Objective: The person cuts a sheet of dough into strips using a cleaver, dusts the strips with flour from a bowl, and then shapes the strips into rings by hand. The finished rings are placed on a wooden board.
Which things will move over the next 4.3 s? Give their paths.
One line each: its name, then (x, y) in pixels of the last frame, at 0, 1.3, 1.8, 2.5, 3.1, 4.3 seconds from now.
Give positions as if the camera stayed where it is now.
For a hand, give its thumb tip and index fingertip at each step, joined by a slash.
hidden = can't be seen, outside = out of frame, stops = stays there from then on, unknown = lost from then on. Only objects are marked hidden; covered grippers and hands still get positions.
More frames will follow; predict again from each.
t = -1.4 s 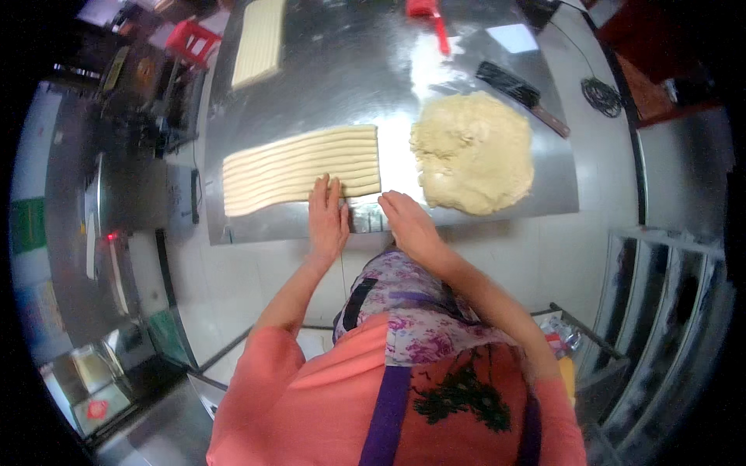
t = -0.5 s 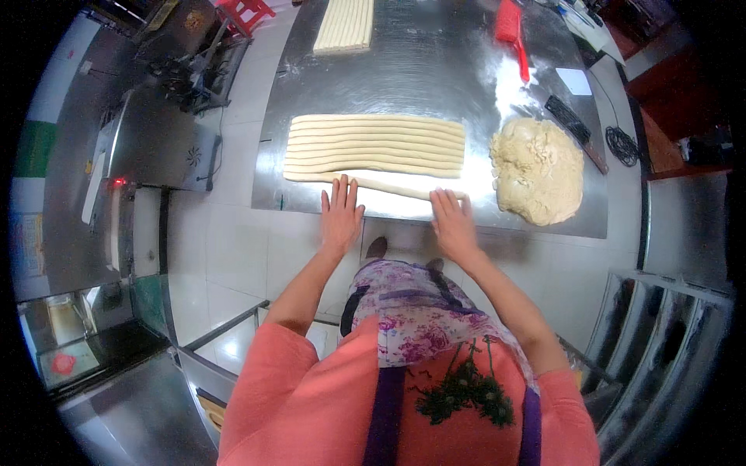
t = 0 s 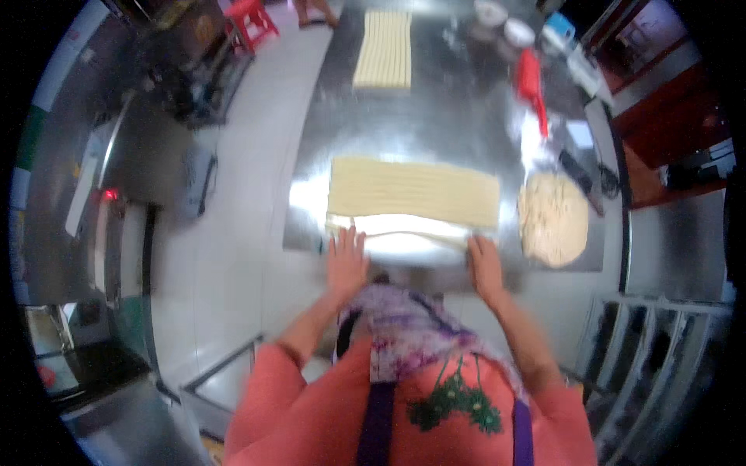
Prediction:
long dough strip: (408, 230) (396, 236) (400, 238) (420, 245) (552, 369) (572, 409)
left hand: (365, 256)/(361, 231) (469, 253)/(477, 237) (420, 245)/(419, 234) (356, 229)/(356, 217) (565, 311)/(575, 311) (574, 385)/(577, 384)
right hand: (473, 254)/(471, 239) (480, 251)/(480, 238) (484, 251)/(486, 241) (497, 276)/(496, 266) (526, 415)/(530, 412) (546, 411)/(549, 412)

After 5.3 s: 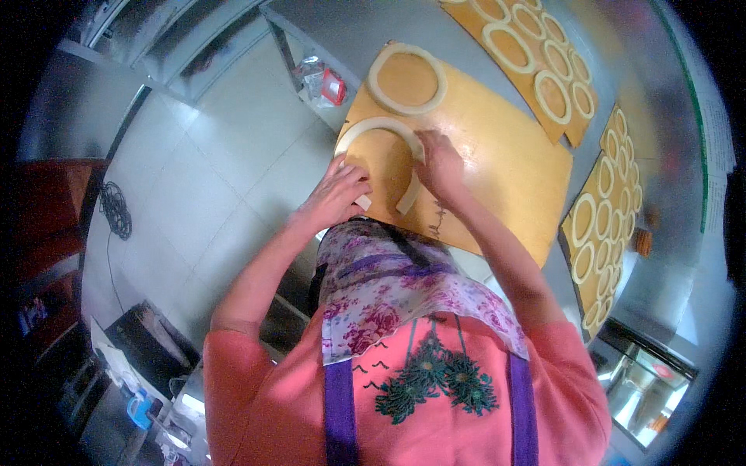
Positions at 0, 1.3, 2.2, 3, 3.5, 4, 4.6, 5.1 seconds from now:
left hand: (360, 210)/(369, 191) (377, 204)/(376, 192) (369, 198)/(372, 188) (375, 192)/(373, 189) (372, 194)/(375, 183) (364, 202)/(369, 191) (373, 197)/(375, 187) (375, 199)/(376, 192)
right hand: (414, 166)/(417, 145) (391, 213)/(387, 190) (393, 202)/(391, 193) (384, 201)/(387, 190) (381, 206)/(385, 191) (382, 205)/(387, 187) (389, 198)/(387, 185) (382, 204)/(382, 188)

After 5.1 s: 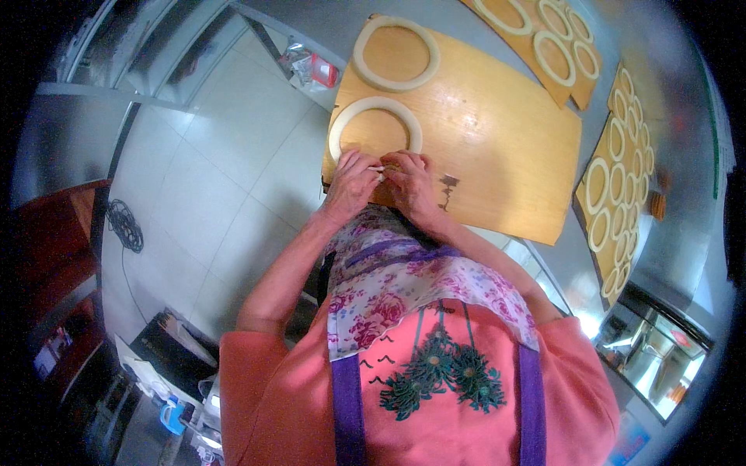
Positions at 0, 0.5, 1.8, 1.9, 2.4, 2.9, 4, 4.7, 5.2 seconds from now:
long dough strip: (377, 103) (376, 103) (379, 103) (378, 103) (377, 102) (378, 196) (375, 204) stops
left hand: (377, 182)/(377, 175) (363, 182)/(373, 164) (383, 187)/(391, 171) (384, 200)/(394, 182) (347, 129)/(334, 112) (337, 166)/(346, 147) (381, 127)/(385, 114) (379, 132)/(389, 111) (378, 126)/(385, 108)
right hand: (385, 186)/(382, 171) (380, 191)/(380, 174) (420, 162)/(427, 142) (420, 145)/(431, 128) (405, 133)/(413, 130) (428, 173)/(418, 164) (392, 138)/(393, 125) (388, 128)/(392, 120) (390, 130)/(396, 115)

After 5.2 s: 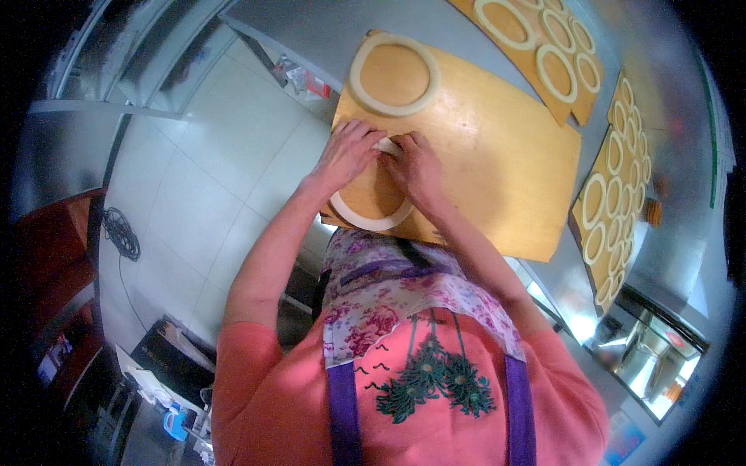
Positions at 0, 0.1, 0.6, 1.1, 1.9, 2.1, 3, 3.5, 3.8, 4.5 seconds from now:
long dough strip: (373, 225) (373, 225) (367, 229) (374, 246) (436, 330) stops
long dough strip: hidden hidden hidden hidden hidden (408, 435) (418, 433) (425, 433) (416, 427) (411, 365)
left hand: (375, 152)/(383, 133) (376, 151)/(383, 131) (366, 152)/(371, 119) (341, 177)/(331, 142) (369, 341)/(345, 343) (387, 379)/(371, 386) (414, 404)/(410, 415) (433, 407)/(430, 417) (437, 407)/(433, 413) (352, 387)/(342, 385)
right hand: (388, 156)/(394, 140) (392, 154)/(399, 139) (387, 151)/(393, 131) (400, 150)/(398, 127) (356, 140)/(347, 124) (311, 222)/(300, 215) (394, 396)/(382, 408) (391, 401)/(385, 410) (385, 395)/(382, 397) (459, 292)/(447, 288)

